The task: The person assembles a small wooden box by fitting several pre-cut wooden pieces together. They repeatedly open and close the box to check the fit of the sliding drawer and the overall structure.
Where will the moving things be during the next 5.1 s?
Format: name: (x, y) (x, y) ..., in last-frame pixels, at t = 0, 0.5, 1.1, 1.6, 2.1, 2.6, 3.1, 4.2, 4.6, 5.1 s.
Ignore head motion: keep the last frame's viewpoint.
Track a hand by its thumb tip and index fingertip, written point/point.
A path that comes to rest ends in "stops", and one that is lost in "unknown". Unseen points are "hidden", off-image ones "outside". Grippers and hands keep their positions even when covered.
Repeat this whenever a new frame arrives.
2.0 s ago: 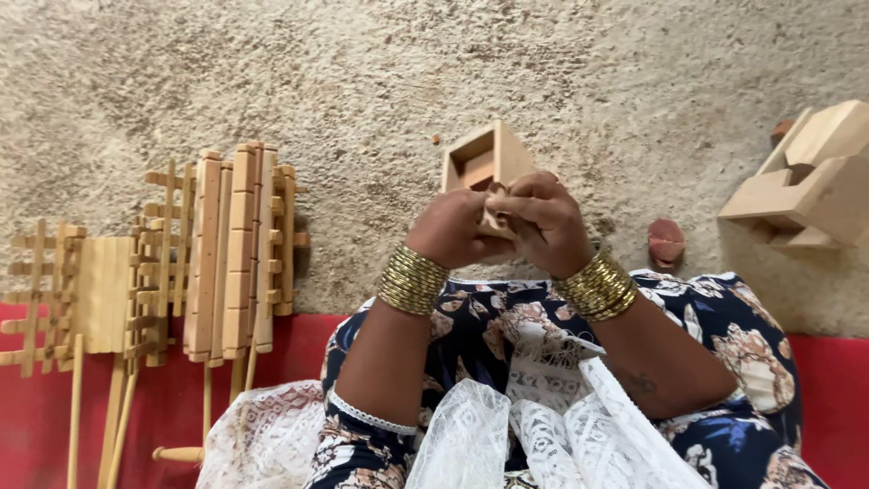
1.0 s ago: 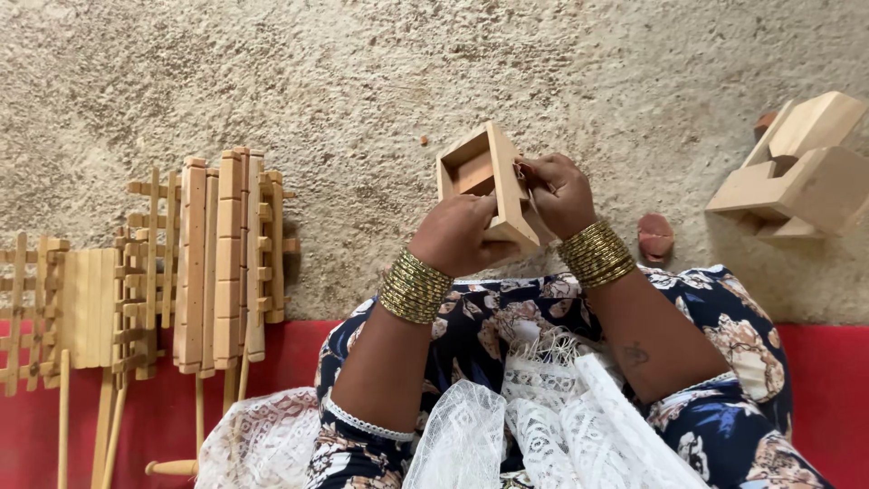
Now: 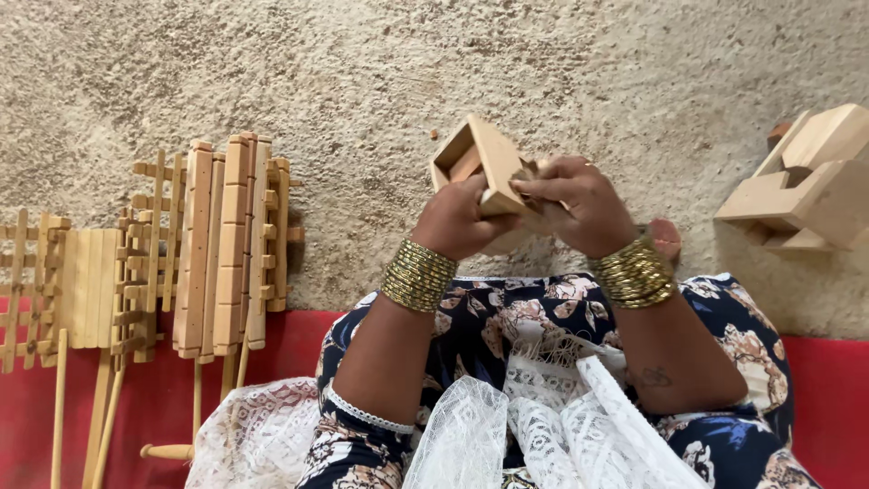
wooden box-shaped toy body: (483, 174) (478, 180) (482, 170) (478, 161) (477, 161) (475, 164) (475, 164) (481, 162) (466, 156) (441, 162)
small folded sandpaper piece: (528, 182) (520, 162) (524, 162) (510, 169) (495, 182) (492, 192) (495, 185) (495, 202) (468, 228) (476, 217)
left hand: (517, 225)/(506, 195) (496, 224)/(489, 192) (499, 222)/(505, 179) (484, 211)/(499, 165) (489, 208)/(498, 166) (496, 218)/(496, 223) (497, 212)/(505, 212) (487, 181)/(491, 160) (452, 149)/(457, 130) (399, 130)/(414, 126)
right hand: (529, 199)/(519, 187) (531, 186)/(517, 166) (531, 176)/(521, 162) (510, 185)/(501, 174) (496, 197)/(490, 187) (501, 203)/(490, 197) (502, 204)/(490, 204) (500, 211)/(486, 194) (471, 245)/(460, 241) (485, 230)/(471, 216)

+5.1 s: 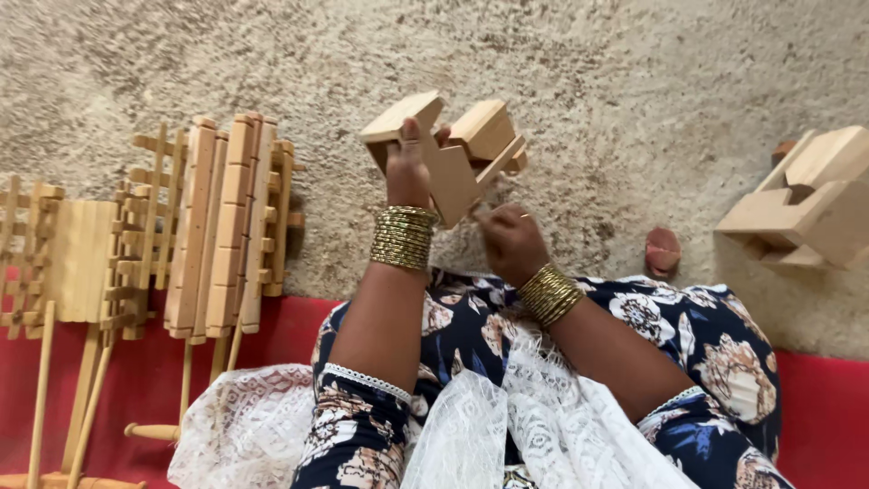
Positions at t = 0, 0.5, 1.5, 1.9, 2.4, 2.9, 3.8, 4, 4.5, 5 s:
wooden box-shaped toy body: (447, 156) (477, 151) (452, 162) (449, 166) (455, 165) (468, 175) (451, 184) (442, 183) (446, 183) (452, 181)
small folded sandpaper piece: (478, 215) (481, 206) (488, 189) hidden hidden hidden (501, 182) (465, 174) (476, 171) (499, 171)
left hand: (407, 121)/(422, 118) (469, 145)/(496, 162) (431, 133)/(437, 128) (406, 127)/(424, 121) (435, 133)/(456, 137) (504, 240)/(493, 160) (386, 144)/(431, 148) (378, 141)/(425, 150) (415, 138)/(437, 150) (404, 128)/(437, 164)
right hand: (486, 228)/(473, 213) (507, 194)/(505, 169) (500, 205)/(486, 178) (522, 196)/(503, 172) (513, 192)/(507, 163) (521, 186)/(518, 155) (510, 192)/(502, 159) (479, 209)/(466, 183) (495, 207)/(481, 174) (506, 195)/(495, 167)

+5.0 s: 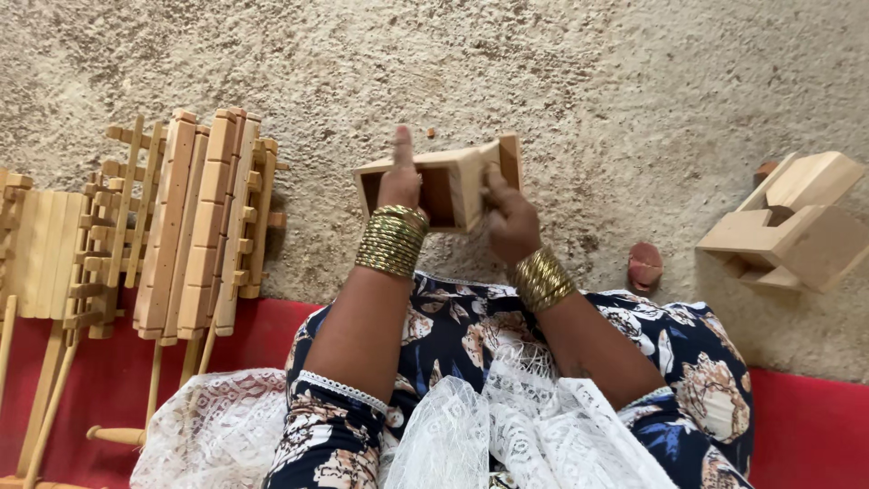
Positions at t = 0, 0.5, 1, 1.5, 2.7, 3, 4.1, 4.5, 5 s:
small folded sandpaper piece: (489, 177) (495, 177) (494, 176) (486, 174) (494, 173) (472, 185) (487, 179) (444, 187) (454, 176)
left hand: (394, 129)/(427, 167) (388, 125)/(412, 147) (390, 125)/(407, 148) (379, 132)/(395, 130) (403, 121)/(424, 157) (402, 126)/(423, 160) (393, 132)/(412, 159) (393, 135)/(411, 160) (399, 132)/(423, 160)
right hand: (495, 202)/(485, 173) (502, 192)/(491, 159) (500, 191)/(490, 158) (497, 192)/(480, 182) (501, 195)/(491, 170) (482, 203)/(472, 181) (490, 198)/(484, 169) (460, 211)/(448, 193) (468, 195)/(460, 167)

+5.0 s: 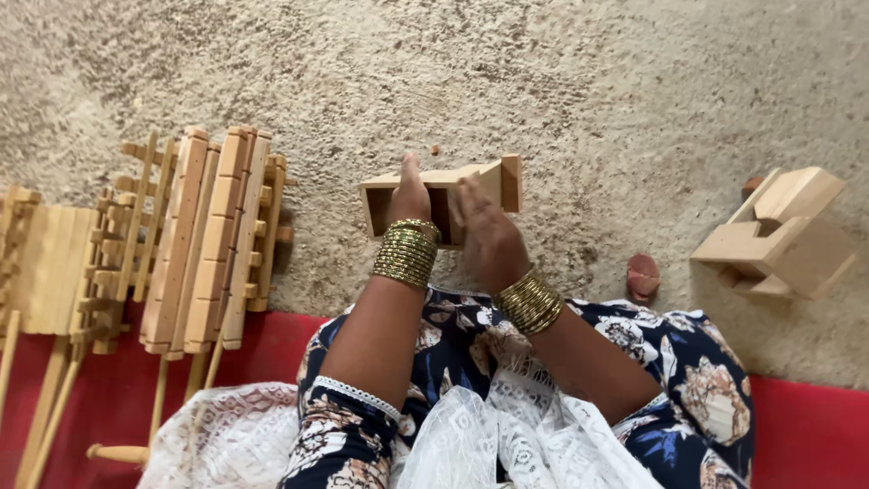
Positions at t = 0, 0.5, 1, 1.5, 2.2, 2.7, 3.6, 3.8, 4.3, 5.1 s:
wooden box-shaped toy body: (443, 197) (447, 194) (449, 186) (450, 184) (449, 186) (459, 192) (489, 185) (493, 185) (493, 185) (500, 186)
small folded sandpaper piece: (460, 193) (491, 171) (498, 175) (501, 194) (526, 178) (537, 184) (555, 195) hidden hidden hidden
left hand: (407, 152)/(428, 178) (412, 146)/(434, 171) (413, 144)/(434, 158) (405, 140)/(416, 159) (415, 143)/(435, 160) (429, 146)/(452, 159) (499, 169)/(489, 167) (505, 172)/(499, 170) (506, 177)/(502, 177) (518, 199)/(503, 199)
right hand: (474, 212)/(466, 184) (495, 184)/(487, 166) (503, 190)/(494, 165) (502, 203)/(495, 180) (537, 190)/(522, 170) (527, 219)/(514, 194) (544, 211)/(553, 217) (546, 224)/(551, 229) (542, 232)/(547, 239) (541, 239)/(550, 245)

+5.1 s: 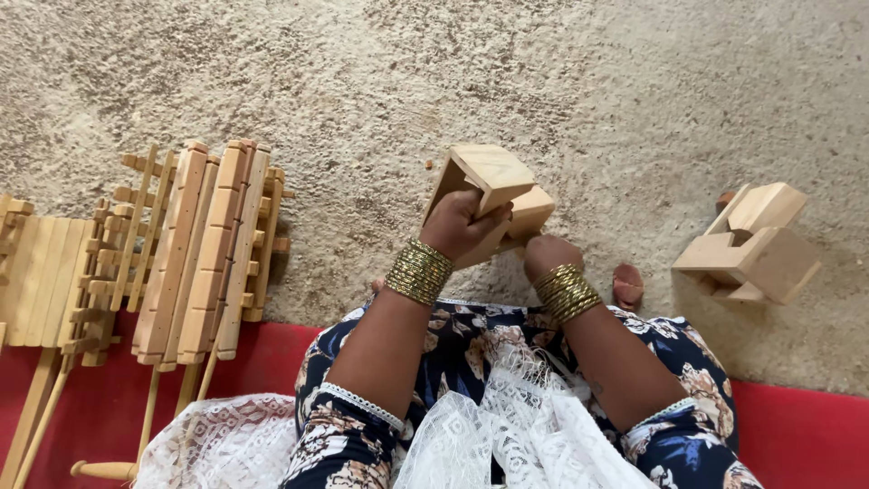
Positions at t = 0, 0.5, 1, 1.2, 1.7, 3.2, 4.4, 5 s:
wooden box-shaped toy body: (490, 201) (484, 201) (484, 201) (479, 200) (478, 200) (463, 222) (475, 222) (464, 217)
small folded sandpaper piece: hidden (508, 237) (515, 228) (503, 234) (557, 197) (481, 218) (496, 201) (478, 214)
left hand: (507, 214)/(493, 214) (498, 200)/(493, 201) (497, 202)/(493, 201) (488, 193)/(486, 191) (483, 194)/(476, 195) (438, 209)/(439, 194) (465, 223)/(457, 207) (452, 213)/(445, 197)
right hand: (529, 254)/(538, 259) (521, 249)/(516, 247) (524, 229)/(519, 222) (503, 235)/(500, 229) (564, 218)/(555, 197) (496, 229)/(488, 221) (507, 203)/(501, 200) (482, 226)/(484, 217)

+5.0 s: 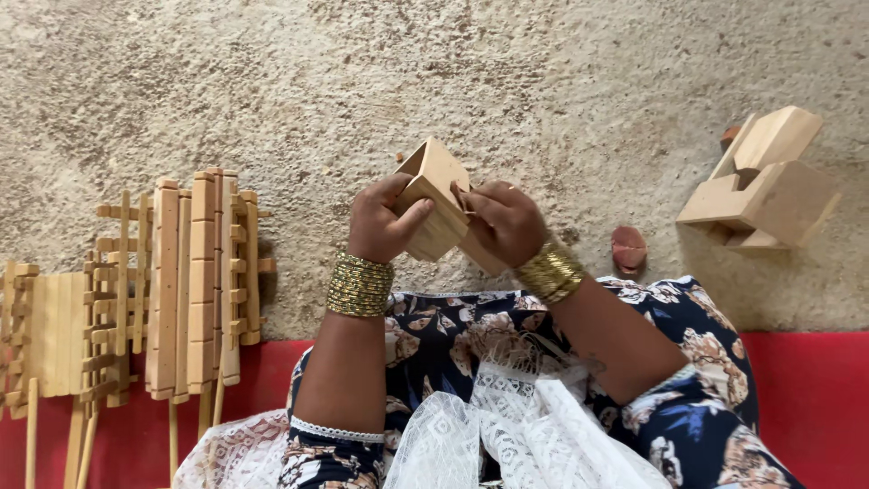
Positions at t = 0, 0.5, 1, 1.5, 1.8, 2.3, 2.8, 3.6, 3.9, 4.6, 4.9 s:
wooden box-shaped toy body: (443, 204) (449, 206) (452, 206) (450, 207) (453, 210) (457, 210) (469, 218) (478, 225) (466, 217) (486, 211) (478, 190)
small folded sandpaper piece: (459, 197) (483, 194) (508, 191) (487, 196) (474, 169) (479, 160) (482, 169) (486, 186) (462, 199) (503, 189) (514, 154)
left hand: (429, 202)/(421, 187) (413, 183)/(416, 178) (414, 179)/(421, 189) (412, 182)/(417, 191) (426, 192)/(429, 196) (433, 200)/(436, 208) (461, 228)/(457, 227) (477, 235)/(462, 225) (472, 217)/(461, 201) (493, 219)/(484, 221) (483, 226)/(490, 174)
right hand: (465, 209)/(466, 199) (492, 168)/(485, 167) (508, 185)/(496, 185) (499, 193)/(485, 204) (474, 198)/(468, 167) (489, 187)/(477, 162) (494, 164)/(483, 151) (489, 184)/(486, 175) (463, 205)/(455, 195) (507, 181)/(495, 179) (527, 151)/(507, 143)

